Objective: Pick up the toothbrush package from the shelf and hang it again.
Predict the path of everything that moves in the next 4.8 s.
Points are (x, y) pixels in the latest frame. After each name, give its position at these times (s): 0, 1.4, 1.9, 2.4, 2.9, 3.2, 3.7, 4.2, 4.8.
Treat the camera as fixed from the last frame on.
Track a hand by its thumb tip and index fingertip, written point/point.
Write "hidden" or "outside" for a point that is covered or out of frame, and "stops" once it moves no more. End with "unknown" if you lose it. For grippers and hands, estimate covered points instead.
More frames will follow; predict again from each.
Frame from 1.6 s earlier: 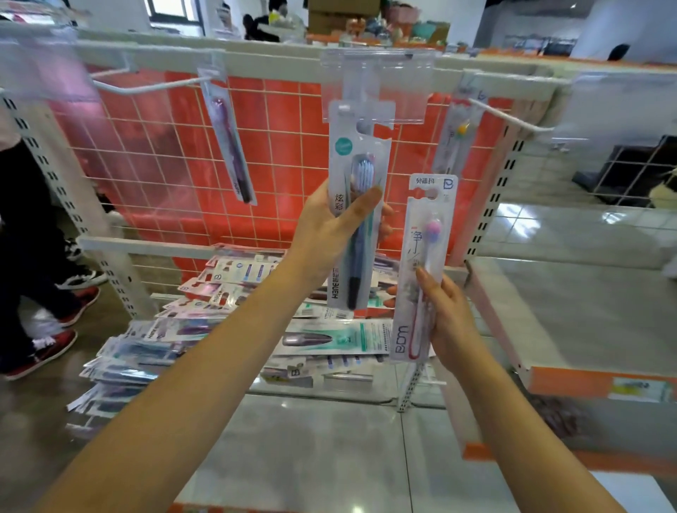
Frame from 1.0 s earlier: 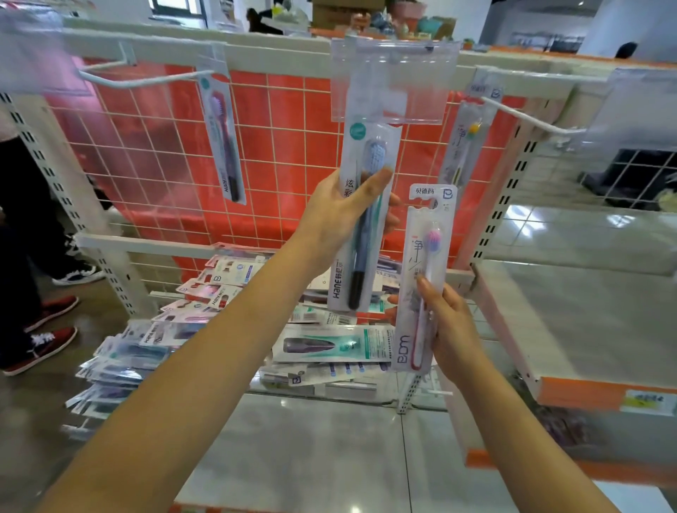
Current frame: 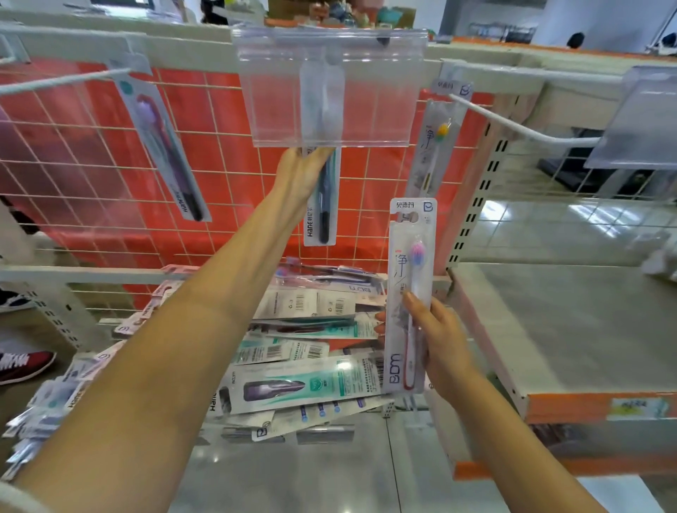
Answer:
blue toothbrush package: (322, 159) (307, 176) stops
pink and white toothbrush package: (408, 296) outside outside outside outside outside (25, 153) (25, 167) (25, 167)
left hand: (342, 131)/(328, 132) outside outside outside outside outside outside outside (105, 336)/(131, 323)
right hand: (402, 294)/(386, 295) outside outside outside outside outside (23, 142)/(22, 162) (49, 174)/(105, 172) (238, 370)/(252, 352)

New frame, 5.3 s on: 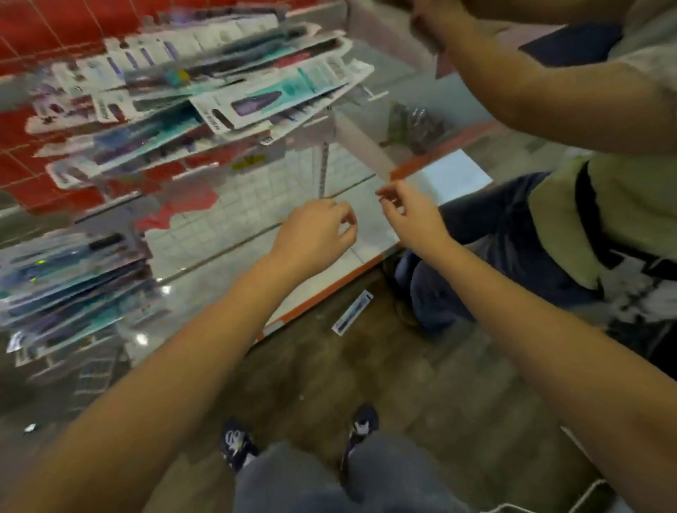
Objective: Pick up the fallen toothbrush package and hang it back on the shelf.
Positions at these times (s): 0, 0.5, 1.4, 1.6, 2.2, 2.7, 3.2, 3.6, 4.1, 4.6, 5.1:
purple toothbrush package: (352, 313) (352, 313) (352, 313) (357, 308) (353, 311) (350, 300) (387, 285) (388, 260) (257, 290) outside outside
left hand: (354, 219)/(353, 215) (353, 279)/(349, 282) (342, 327)/(336, 320) (347, 329)/(341, 316) (348, 334)/(348, 329) (347, 326)/(345, 317) (384, 307)/(382, 307) (393, 310)/(380, 289) (272, 313)/(275, 298) outside outside
right hand: (383, 199)/(377, 191) (385, 287)/(382, 281) (361, 321)/(362, 315) (358, 318)/(363, 313) (357, 311)/(363, 311) (361, 309)/(358, 312) (409, 276)/(406, 280) (425, 254)/(416, 248) (404, 206)/(390, 196) (137, 307)/(140, 281) (127, 230)/(130, 210)

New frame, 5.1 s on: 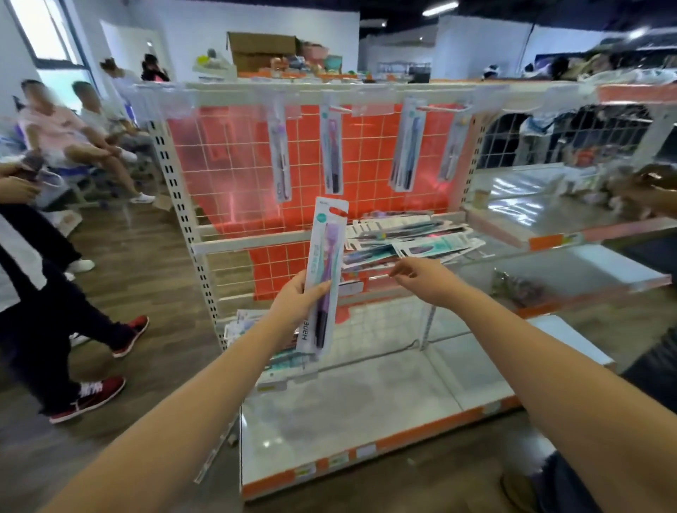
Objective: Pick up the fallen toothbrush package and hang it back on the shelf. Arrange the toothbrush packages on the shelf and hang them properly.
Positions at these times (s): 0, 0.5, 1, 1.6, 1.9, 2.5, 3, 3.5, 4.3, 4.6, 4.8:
purple toothbrush package: (323, 275) (360, 209) (366, 164) (353, 151) (342, 148) (333, 144) stops
purple toothbrush package: (434, 245) (434, 245) (434, 245) (434, 245) (434, 245) (434, 245) (434, 245) (434, 245) (417, 251) (417, 249) (421, 239)
blue toothbrush package: hidden hidden (363, 260) (363, 260) (363, 260) (363, 260) (363, 260) (363, 260) (363, 260) (370, 257) (374, 246)
left hand: (334, 280)/(331, 272) (367, 216)/(360, 208) (372, 174)/(361, 167) (358, 163)/(351, 169) (345, 160)/(342, 166) (337, 156)/(327, 162) (342, 185)/(325, 188) (374, 206)/(364, 205) (368, 252)/(354, 255) (360, 264)/(355, 253) (362, 257)/(354, 245)
right hand: (394, 275)/(389, 272) (414, 232)/(408, 233) (411, 207)/(404, 208) (411, 210)/(404, 212) (415, 199)/(409, 201) (405, 201)/(399, 203) (409, 206)/(403, 208) (414, 208)/(408, 208) (439, 257)/(422, 239) (438, 251)/(423, 236) (437, 247)/(427, 230)

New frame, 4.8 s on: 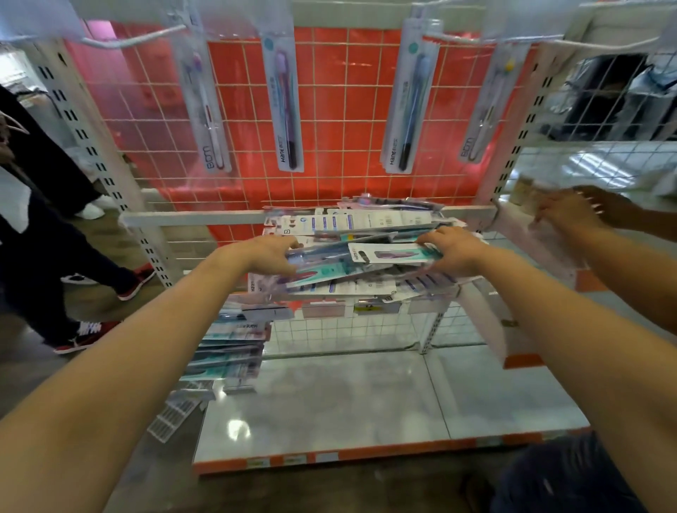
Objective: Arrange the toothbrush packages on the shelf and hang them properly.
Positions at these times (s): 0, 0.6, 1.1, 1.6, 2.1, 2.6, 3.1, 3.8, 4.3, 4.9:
purple toothbrush package: (396, 253) (407, 211) (403, 161) (450, 186) (437, 200) (415, 208) (380, 200) (273, 141) (282, 125) (282, 104)
blue toothbrush package: (323, 255) (346, 209) (327, 167) (354, 168) (349, 196) (332, 239) (305, 230) (237, 221) (233, 210) (205, 205)
left hand: (298, 270)/(298, 247) (317, 220)/(312, 196) (296, 168)/(275, 143) (310, 169)/(295, 135) (303, 128)/(312, 141) (329, 188)/(324, 173) (311, 181)/(316, 176) (251, 191)/(255, 174) (244, 181)/(250, 172) (220, 183)/(228, 172)
right hand: (421, 266)/(414, 237) (436, 237)/(428, 211) (416, 201)/(415, 178) (442, 200)/(435, 195) (430, 217)/(418, 200) (409, 222)/(397, 215) (370, 206)/(366, 194) (274, 163)/(272, 152) (275, 136)/(277, 137) (272, 108)/(282, 119)

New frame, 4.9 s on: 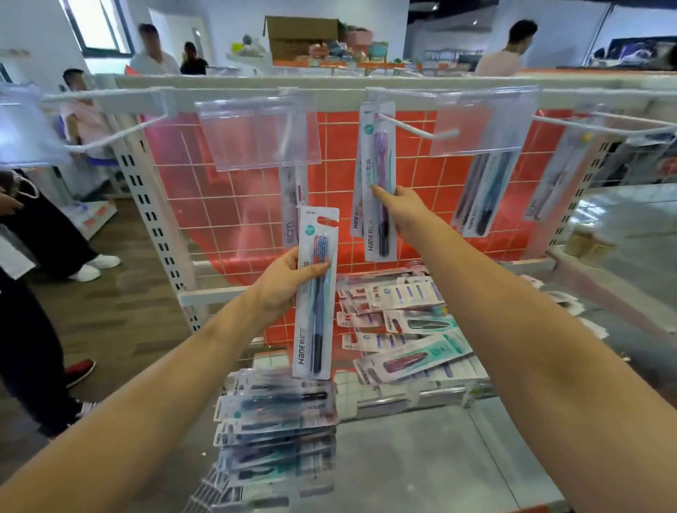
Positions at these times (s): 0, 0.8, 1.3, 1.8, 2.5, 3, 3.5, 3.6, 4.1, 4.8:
blue toothbrush package: (315, 293) (422, 276) (587, 257) outside (640, 219) (557, 186) (525, 173) stops
left hand: (329, 268)/(335, 255) (434, 253)/(432, 239) (590, 235)/(584, 215) (671, 212)/(676, 188) (619, 191)/(617, 183) (560, 168)/(540, 172) (533, 158)/(503, 165) (534, 159)/(503, 162) (486, 218)/(474, 210) (425, 371)/(392, 329)
right hand: (372, 187)/(373, 195) (456, 244)/(460, 234) (550, 266)/(547, 262) (563, 279)/(552, 276) (556, 288)/(541, 281) (549, 283)/(536, 278) (552, 283)/(539, 280) (551, 283)/(538, 280) (520, 293)/(503, 279) (507, 308)/(487, 289)

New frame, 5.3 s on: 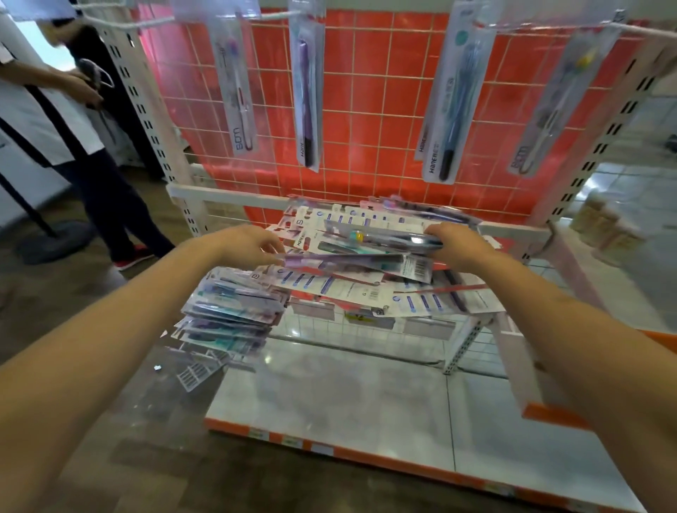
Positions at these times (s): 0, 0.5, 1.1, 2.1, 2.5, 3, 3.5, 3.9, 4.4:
purple toothbrush package: (344, 261) (336, 223) (328, 207) (362, 201) (351, 180) (282, 170) (239, 129) (239, 122) (266, 100)
yellow-green bristle toothbrush package: (383, 238) (394, 190) (393, 186) (409, 190) (416, 188) (346, 175) (297, 189) (291, 178) (299, 188)
left hand: (280, 257)/(286, 254) (288, 195)/(295, 201) (278, 153)/(288, 173) (365, 203)/(361, 181) (359, 167)/(360, 160) (295, 141)/(300, 143) (254, 120)/(260, 106) (252, 90)/(264, 93) (286, 84)/(288, 88)
right hand: (432, 251)/(427, 248) (411, 235)/(412, 224) (396, 236)/(396, 221) (404, 232)/(399, 222) (404, 222)/(403, 190) (342, 188)/(337, 183) (300, 200)/(298, 189) (299, 183)/(299, 180) (317, 176)/(316, 183)

